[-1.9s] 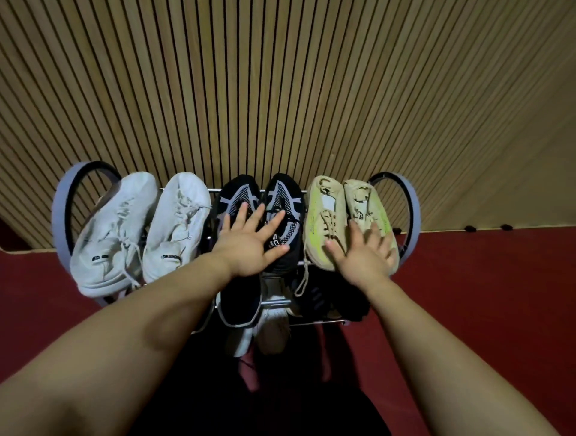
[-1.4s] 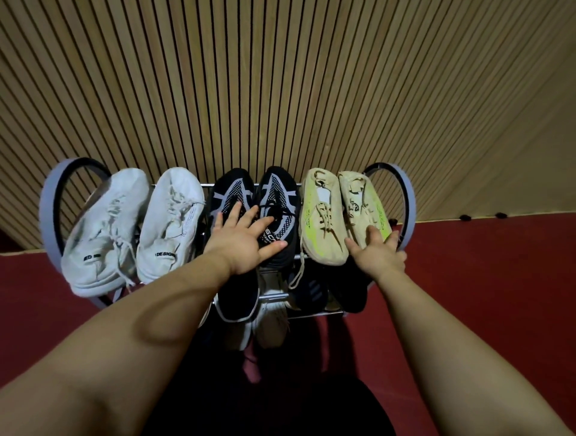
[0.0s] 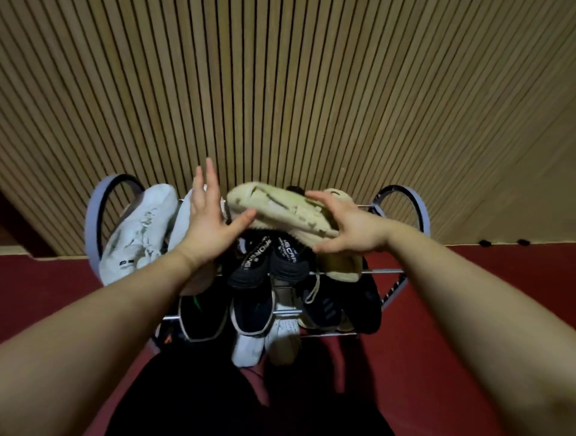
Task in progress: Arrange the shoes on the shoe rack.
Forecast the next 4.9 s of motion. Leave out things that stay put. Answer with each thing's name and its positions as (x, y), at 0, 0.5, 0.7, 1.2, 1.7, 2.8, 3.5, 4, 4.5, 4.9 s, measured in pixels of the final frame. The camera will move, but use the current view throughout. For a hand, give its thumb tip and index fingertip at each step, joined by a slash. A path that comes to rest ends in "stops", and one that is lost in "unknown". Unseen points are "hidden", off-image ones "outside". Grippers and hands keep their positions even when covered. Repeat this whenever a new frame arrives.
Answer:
beige and lime knit sneaker: (281, 212) (274, 228) (282, 224) (255, 217) (254, 212) (255, 209) (255, 211) (255, 211) (258, 211) (340, 198)
beige and lime knit sneaker: (341, 256) (341, 256) (336, 226) (341, 236) (344, 234) (316, 232) (317, 226) (378, 222) (379, 223) (385, 226)
left hand: (256, 209)/(209, 156) (253, 253)/(251, 197) (270, 242)/(256, 194) (279, 244)/(253, 194) (274, 231)/(263, 208) (266, 220)/(257, 202) (267, 221)/(258, 206) (274, 225)/(261, 206) (270, 238)/(263, 213) (356, 224)/(344, 198)
right hand: (314, 249)/(306, 191) (311, 234)/(295, 193) (314, 236)/(335, 198) (332, 281)/(355, 240) (322, 251)/(355, 223) (333, 246)/(312, 202) (299, 225)/(322, 222) (370, 251)/(380, 233) (371, 252)/(378, 240) (372, 255)/(385, 228)

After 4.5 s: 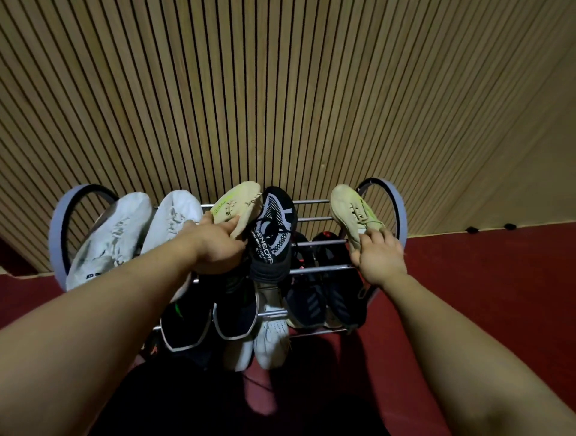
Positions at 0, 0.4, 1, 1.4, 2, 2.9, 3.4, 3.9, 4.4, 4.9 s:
beige and lime knit sneaker: (232, 213) (311, 195) (327, 230) (325, 224) (324, 225) (326, 233) stops
beige and lime knit sneaker: (357, 218) (361, 220) (361, 222) (359, 220) (361, 218) (368, 247) stops
black sneaker with green stripes: (236, 308) (236, 308) (236, 308) (236, 308) (236, 308) (236, 308) (236, 308) (236, 308) (235, 291) (245, 288)
left hand: (245, 241)/(239, 215) (330, 220)/(318, 194) (348, 292)/(340, 231) (352, 277)/(340, 234) (344, 279)/(338, 233) (277, 307)/(269, 249) (268, 306)/(269, 257) (223, 345)/(208, 294) (204, 361)/(194, 304) (216, 352)/(197, 301)
right hand: (351, 247)/(359, 234) (352, 250)/(364, 222) (357, 272)/(359, 221) (356, 269)/(355, 228) (354, 268)/(352, 229) (354, 281)/(338, 238) (354, 281)/(344, 236) (282, 321)/(308, 289) (221, 323)/(252, 282) (237, 320)/(262, 274)

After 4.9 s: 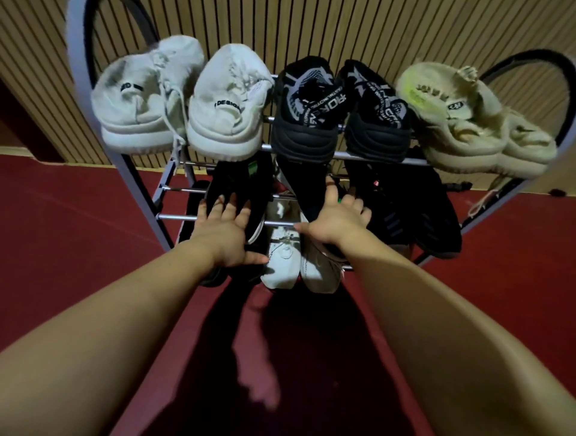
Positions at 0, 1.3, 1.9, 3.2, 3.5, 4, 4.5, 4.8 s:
black sneaker with green stripes: (239, 193) (239, 193) (239, 193) (236, 189) (228, 212) (267, 248) (440, 220) (417, 209)
black sneaker with green stripes: (308, 191) (316, 220) (327, 222) (330, 217) (324, 219) (328, 215) (332, 211) (336, 208)
left hand: (268, 258)/(247, 197) (269, 256)/(249, 198) (271, 258)/(253, 197) (248, 229)/(212, 183) (210, 272)/(207, 210) (234, 300)/(255, 220) (326, 261)/(304, 187) (348, 258)/(326, 183)
right hand: (295, 226)/(330, 178) (336, 218)/(307, 186) (341, 237)/(305, 196) (318, 202)/(304, 166) (279, 230)/(284, 163) (321, 265)/(312, 191) (458, 266)/(506, 221) (394, 241)/(453, 208)

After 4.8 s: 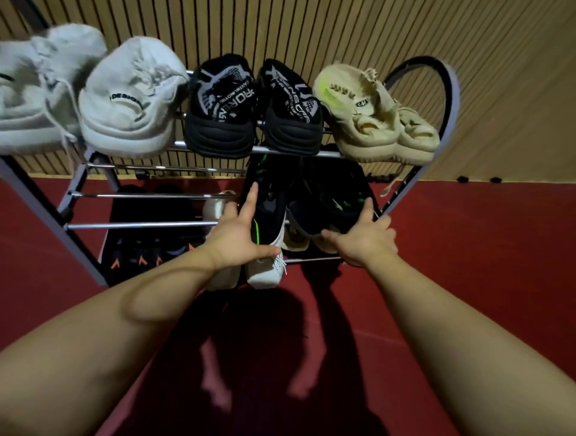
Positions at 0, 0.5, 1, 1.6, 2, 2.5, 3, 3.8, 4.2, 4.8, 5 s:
black sneaker with green stripes: (340, 198) (338, 192) (326, 195) (276, 187) (227, 194) (174, 191) (152, 191) (167, 185) stops
black sneaker with green stripes: (265, 202) (268, 198) (263, 196) (211, 189) (167, 195) (117, 193) (93, 192) (99, 199) stops
black sneaker with red heel tab: (303, 196) (303, 196) (303, 196) (303, 196) (303, 196) (303, 196) (303, 196) (303, 196) (303, 195) (270, 197) (260, 192)
left hand: (281, 250)/(254, 179) (282, 243)/(263, 185) (277, 236)/(258, 182) (231, 223)/(190, 173) (189, 231)/(150, 192) (142, 222)/(99, 181) (113, 206)/(108, 176) (211, 212)/(203, 183) (211, 212)/(203, 182) (211, 209)/(196, 175) (210, 209)/(194, 174)
right hand: (323, 230)/(372, 195) (321, 200)/(368, 180) (308, 226)/(347, 187) (260, 207)/(309, 169) (210, 238)/(249, 188) (165, 230)/(202, 177) (143, 227)/(175, 178) (283, 215)/(320, 189) (281, 217)/(312, 188) (260, 219)/(289, 190) (252, 217)/(281, 194)

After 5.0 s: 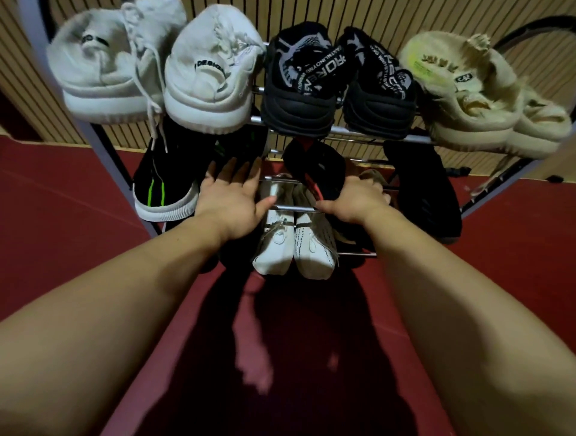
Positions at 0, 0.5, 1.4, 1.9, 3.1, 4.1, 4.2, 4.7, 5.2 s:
black sneaker with red heel tab: (326, 178) (306, 217) (332, 196) (365, 184) (367, 166) (357, 179) (356, 179) (379, 178) (380, 187)
black sneaker with red heel tab: (427, 189) (427, 189) (418, 172) (428, 186) (365, 226) (272, 177) (270, 174) (317, 173) (319, 187)
left hand: (272, 193)/(258, 155) (270, 175)/(259, 155) (317, 258)/(319, 185) (377, 233)/(351, 175) (311, 239)/(293, 156) (266, 215)/(234, 149) (276, 207)/(234, 154) (329, 195)/(283, 182) (306, 238)/(298, 175)
right hand: (313, 204)/(345, 182) (349, 240)/(314, 177) (396, 192)/(408, 172) (394, 214)/(440, 188) (410, 270)/(395, 178) (326, 201)/(381, 166) (327, 198)/(383, 166) (359, 207)/(408, 179) (364, 231)/(406, 179)

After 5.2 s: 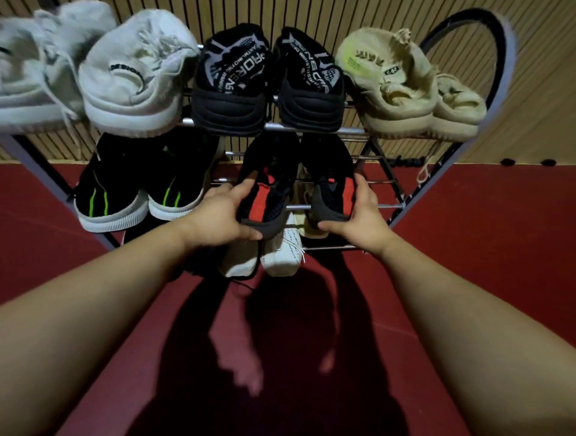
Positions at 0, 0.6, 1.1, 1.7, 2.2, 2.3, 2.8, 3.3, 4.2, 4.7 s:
black sneaker with red heel tab: (329, 180) (343, 176) (336, 173) stops
black sneaker with red heel tab: (268, 184) (298, 175) (290, 170) stops
black sneaker with orange logo: (188, 240) (188, 240) (188, 240) (193, 242) (225, 247) (230, 247) (219, 246) (200, 338) (204, 334) (204, 334)
black sneaker with orange logo: (143, 249) (143, 249) (143, 249) (143, 249) (143, 249) (143, 249) (143, 249) (143, 249) (152, 261) (156, 257)
left hand: (260, 236)/(249, 174) (309, 207)/(282, 163) (187, 286)/(191, 235) (151, 302)/(152, 259) (168, 298)/(151, 259) (169, 295)/(151, 258) (155, 303)/(144, 262) (158, 291)/(142, 260) (169, 292)/(130, 254) (184, 285)/(135, 244)
right hand: (318, 224)/(355, 170) (328, 208)/(354, 177) (240, 258)/(218, 248) (176, 266)/(210, 221) (242, 287)/(246, 226) (251, 290)/(250, 230) (230, 276)/(235, 226) (248, 333)/(198, 310) (230, 283)/(220, 245) (231, 285)/(224, 244)

